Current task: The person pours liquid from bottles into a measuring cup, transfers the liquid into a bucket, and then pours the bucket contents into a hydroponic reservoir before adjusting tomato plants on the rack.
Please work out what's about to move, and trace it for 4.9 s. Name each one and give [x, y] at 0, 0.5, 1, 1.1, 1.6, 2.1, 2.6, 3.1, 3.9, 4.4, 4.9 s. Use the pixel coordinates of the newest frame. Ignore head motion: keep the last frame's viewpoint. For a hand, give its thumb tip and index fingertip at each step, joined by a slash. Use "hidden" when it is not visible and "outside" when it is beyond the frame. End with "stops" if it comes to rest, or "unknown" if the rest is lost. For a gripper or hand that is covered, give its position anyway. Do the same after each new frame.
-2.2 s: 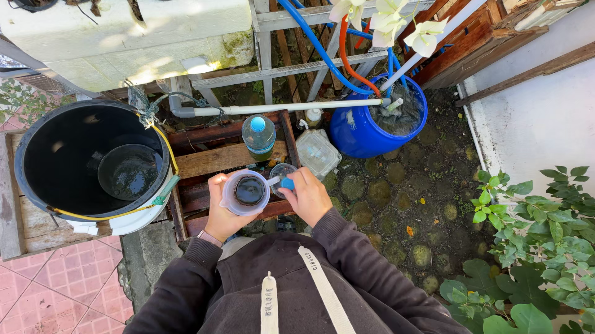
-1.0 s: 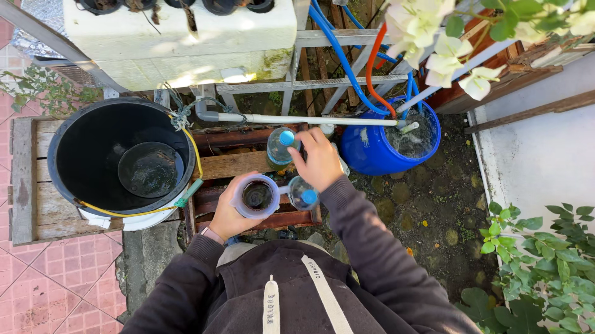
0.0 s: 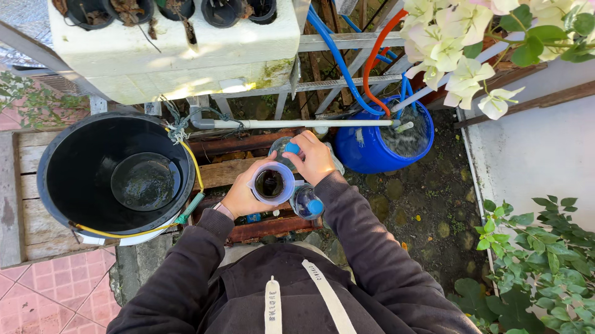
translucent plastic measuring cup: [272, 183] [271, 183] [272, 181] [271, 180] [271, 177] [275, 177] [275, 177] [275, 176] [273, 177] [267, 179] [252, 180]
light blue bottle cap: [292, 148] [291, 149] [286, 145] [283, 145] [284, 143] [283, 143] [280, 144] [285, 146] [285, 147] [246, 42] [235, 27]
left hand: [279, 206]/[275, 161] [279, 204]/[276, 162] [279, 202]/[277, 162] [278, 202]/[276, 162] [277, 199]/[275, 158] [279, 200]/[280, 158] [280, 200]/[278, 154] [279, 198]/[280, 156] [277, 200]/[279, 156] [271, 201]/[274, 161] [259, 203]/[259, 158]
right hand: [284, 155]/[292, 144] [287, 157]/[292, 145] [280, 149]/[293, 140] [278, 149]/[289, 139] [280, 149]/[288, 139] [278, 149]/[287, 136] [279, 151]/[284, 138] [292, 153]/[281, 144] [294, 149]/[279, 144] [247, 52]/[246, 33] [236, 39]/[237, 32]

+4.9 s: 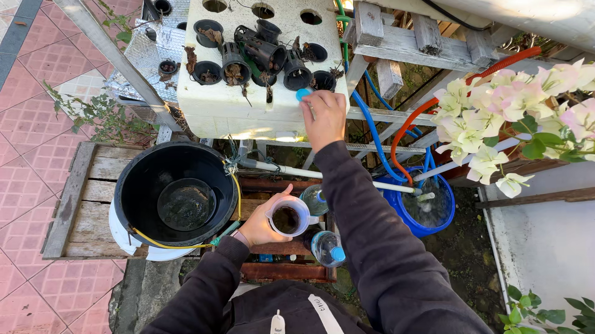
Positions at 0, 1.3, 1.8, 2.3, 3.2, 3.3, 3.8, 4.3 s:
translucent plastic measuring cup: [288, 217] [271, 231] [286, 226] [334, 238] [358, 260] [360, 261] [368, 265] [375, 266]
clear plastic bottle of green liquid: [313, 200] [312, 206] [360, 187] [425, 218] [557, 274] [574, 280] outside outside
left hand: [290, 239]/[297, 199] [282, 251]/[274, 209] [298, 253]/[290, 203] [343, 285]/[342, 205] [360, 309]/[378, 222] [362, 313]/[379, 220] [368, 319]/[385, 225] [370, 319]/[392, 226]
right hand: [303, 103]/[305, 99] [303, 226]/[305, 205] [339, 207]/[356, 177] [397, 226]/[440, 193] [505, 230]/[594, 223] [515, 230]/outside [528, 235]/outside [533, 238]/outside

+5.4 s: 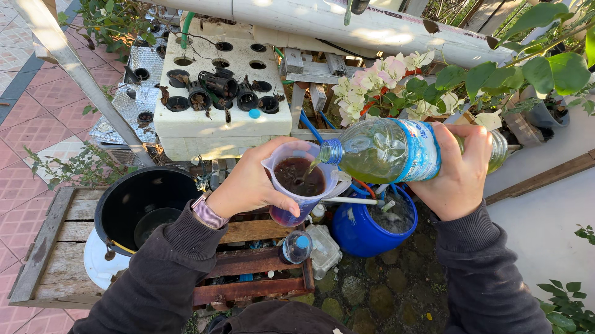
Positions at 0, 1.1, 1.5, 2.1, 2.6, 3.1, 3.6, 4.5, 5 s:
translucent plastic measuring cup: [299, 178] [297, 174] [298, 174] [294, 174] [291, 174] [255, 191] [244, 211] [259, 199] [253, 194]
clear plastic bottle of green liquid: [409, 150] [405, 150] [402, 150] [394, 150] [360, 148] [305, 186] [289, 222] [295, 214] [295, 218]
left hand: [299, 217]/[309, 150] [299, 212]/[307, 149] [299, 211]/[307, 150] [298, 208]/[303, 151] [295, 208]/[296, 149] [267, 217]/[255, 170] [259, 234]/[240, 192] [271, 223]/[257, 181] [264, 217]/[250, 174]
right hand: [400, 158]/[433, 125] [399, 160]/[427, 125] [395, 160]/[424, 125] [388, 162]/[416, 126] [352, 175]/[380, 139] [297, 215]/[300, 193] [285, 246]/[290, 226] [297, 238]/[303, 207] [291, 149]/[289, 136]

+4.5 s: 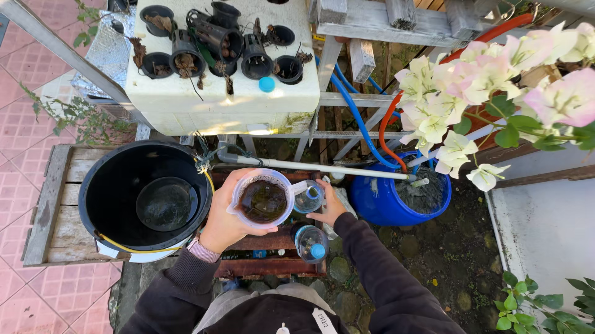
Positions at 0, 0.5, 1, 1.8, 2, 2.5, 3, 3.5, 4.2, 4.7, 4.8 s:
translucent plastic measuring cup: [263, 199] [255, 194] [241, 196] [265, 196] [267, 196] [271, 199] [277, 197] [280, 198] [285, 203] stops
light blue bottle cap: [267, 84] [267, 84] [276, 100] [313, 196] [314, 197] hidden hidden hidden [313, 186] stops
left hand: [277, 230]/[261, 174] [269, 225]/[252, 168] [257, 225]/[240, 170] [275, 226]/[267, 171] [275, 226]/[268, 172] [279, 230]/[271, 173] [285, 226]/[278, 173] [288, 227]/[283, 173] [290, 235]/[286, 181] [291, 239]/[287, 185] [291, 240]/[285, 183]
right hand: [308, 216]/[318, 181] [309, 125]/[307, 109] [279, 105]/[288, 88] [319, 197]/[312, 184] [321, 198]/[312, 187] [320, 191]/[307, 184] [309, 193]/[305, 185] [315, 195]/[306, 185] [313, 193]/[306, 189] [310, 193]/[313, 183] [307, 191]/[313, 180]

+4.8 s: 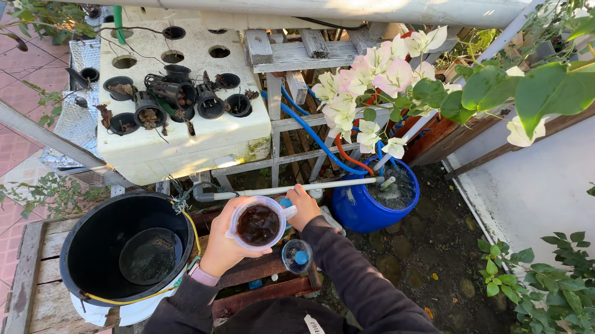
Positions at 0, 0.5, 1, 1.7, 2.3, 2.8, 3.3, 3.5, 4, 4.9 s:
translucent plastic measuring cup: [258, 224] [256, 225] [255, 225] [254, 227] [255, 231] [283, 238] [349, 262] [365, 273] [369, 293] [344, 307]
left hand: [270, 252]/[254, 202] [268, 253]/[251, 203] [266, 254]/[253, 205] [267, 255]/[253, 206] [268, 260]/[254, 209] [298, 268]/[284, 215] [366, 297]/[353, 239] [380, 310]/[366, 250] [390, 333]/[370, 269] outside/[342, 277]
right hand: [283, 210]/[286, 199] [284, 211]/[285, 200] [283, 213]/[282, 199] [282, 211]/[285, 201] [282, 210]/[289, 195] [323, 203]/[315, 205] [385, 246]/[373, 255] [399, 258]/[395, 270] [403, 271]/[396, 277] [366, 316]/[357, 306]

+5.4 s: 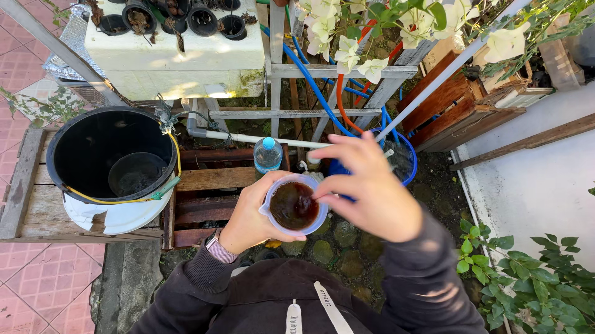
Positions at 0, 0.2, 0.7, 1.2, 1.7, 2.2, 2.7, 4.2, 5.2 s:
translucent plastic measuring cup: [295, 205] [294, 200] [326, 198] [330, 199] [323, 201] [301, 199] [274, 196] [222, 177] [200, 191]
black bucket with yellow handle: [113, 156] [113, 156] [113, 156] [113, 156] [113, 156] [113, 156] [113, 156] [189, 225] [202, 244]
left hand: [304, 240]/[298, 181] [304, 234]/[299, 178] [327, 232]/[331, 176] [333, 234]/[337, 177] [326, 237]/[327, 178] [308, 234]/[307, 175] [253, 229]/[237, 171] [145, 277]/[140, 252] [164, 300]/[149, 268]
right hand: [323, 203]/[323, 198] [392, 198]/[392, 193] [426, 251]/[433, 254] [421, 234]/[432, 225] [368, 205]/[367, 191] [339, 194]/[333, 206] [308, 185]/[305, 197] [258, 168]/[260, 178] [221, 208]/[235, 200]

